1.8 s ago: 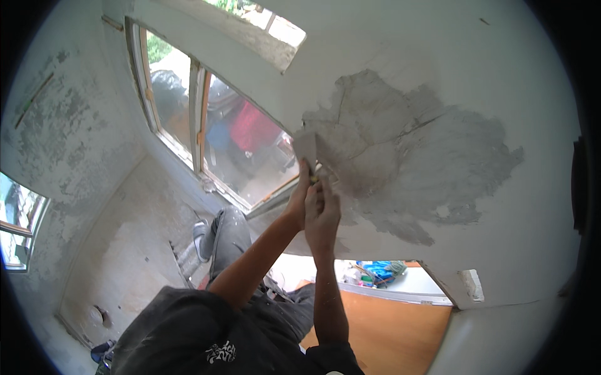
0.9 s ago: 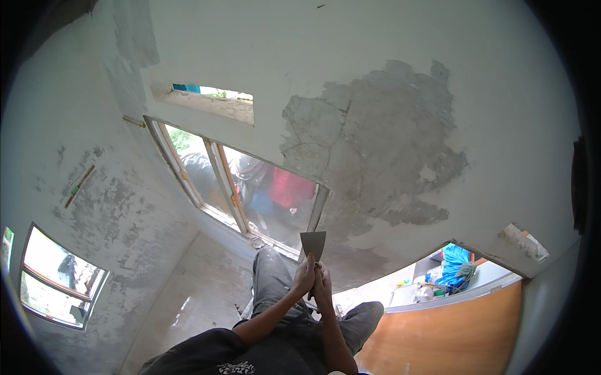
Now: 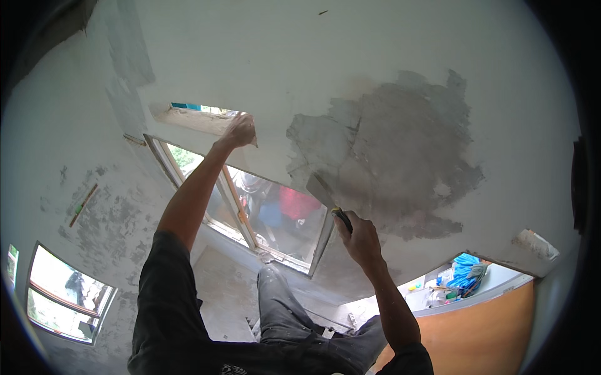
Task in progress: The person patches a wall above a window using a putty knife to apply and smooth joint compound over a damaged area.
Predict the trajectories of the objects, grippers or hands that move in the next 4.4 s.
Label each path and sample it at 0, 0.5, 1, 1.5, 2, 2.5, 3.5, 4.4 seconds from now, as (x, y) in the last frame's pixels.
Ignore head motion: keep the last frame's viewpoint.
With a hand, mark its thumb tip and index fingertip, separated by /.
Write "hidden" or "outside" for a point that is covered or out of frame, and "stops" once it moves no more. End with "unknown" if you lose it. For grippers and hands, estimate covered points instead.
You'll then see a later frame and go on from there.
metal putty knife with black and yellow handle: (330, 202) (322, 197) (326, 195) (316, 206) (312, 197) (306, 198) (313, 249) (341, 231)
right hand: (338, 220)/(343, 219) (326, 211)/(334, 209) (326, 213)/(327, 212) (310, 221)/(312, 220) (308, 211)/(310, 211) (306, 213)/(308, 216) (311, 261)/(307, 268) (338, 241)/(330, 247)

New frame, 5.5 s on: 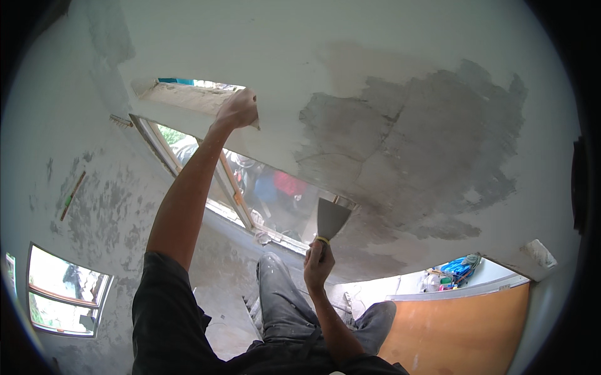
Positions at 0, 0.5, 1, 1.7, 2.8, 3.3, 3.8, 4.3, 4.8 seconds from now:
metal putty knife with black and yellow handle: (326, 230) (314, 209) (312, 208) (308, 203) (302, 185) (308, 192) (304, 190) stops
left hand: (266, 100)/(260, 97) (266, 100)/(257, 106) (265, 100)/(257, 110) (264, 96)/(259, 109) (264, 104)/(261, 111) (261, 97)/(257, 104) stops
right hand: (320, 238)/(312, 245) (307, 222)/(304, 227) (305, 217)/(300, 226) (299, 212)/(294, 224) (295, 194)/(288, 202) (299, 203)/(295, 206) (294, 197)/(288, 206) (295, 196)/(288, 210) (295, 199)/(290, 212)

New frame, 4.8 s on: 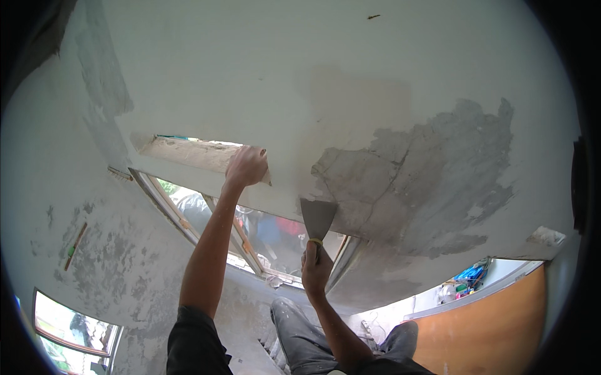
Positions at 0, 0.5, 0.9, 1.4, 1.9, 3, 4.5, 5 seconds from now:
metal putty knife with black and yellow handle: (316, 231) (318, 236) (317, 227) (319, 218) (323, 213) (330, 171) (335, 227) (346, 183)
right hand: (311, 243)/(307, 256) (312, 244)/(306, 258) (310, 240)/(305, 248) (312, 231)/(306, 246) (318, 228)/(312, 235) (322, 194)/(315, 216) (341, 245)/(335, 245) (344, 204)/(331, 217)

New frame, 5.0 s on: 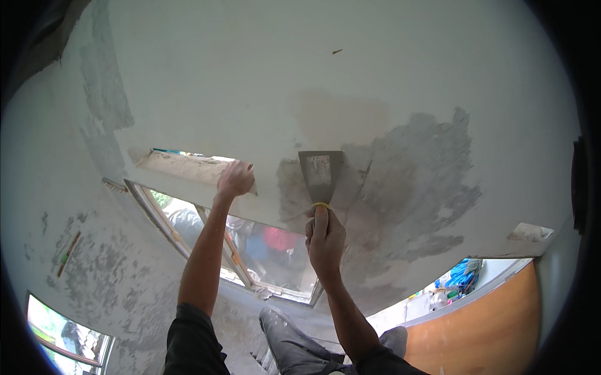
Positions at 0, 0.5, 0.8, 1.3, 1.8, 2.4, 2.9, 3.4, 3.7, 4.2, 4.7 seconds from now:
metal putty knife with black and yellow handle: (321, 192) (306, 209) (299, 219) (299, 227) (291, 212) (298, 243) (297, 250) (315, 274) (325, 276) (379, 271) (379, 266)
right hand: (320, 211)/(309, 223) (305, 217)/(298, 229) (294, 228)/(292, 229) (298, 240)/(293, 248) (286, 230)/(282, 233) (293, 249)/(290, 252) (296, 262)/(291, 268) (313, 283)/(308, 292) (323, 289)/(321, 293) (380, 285)/(381, 284) (380, 281)/(381, 278)

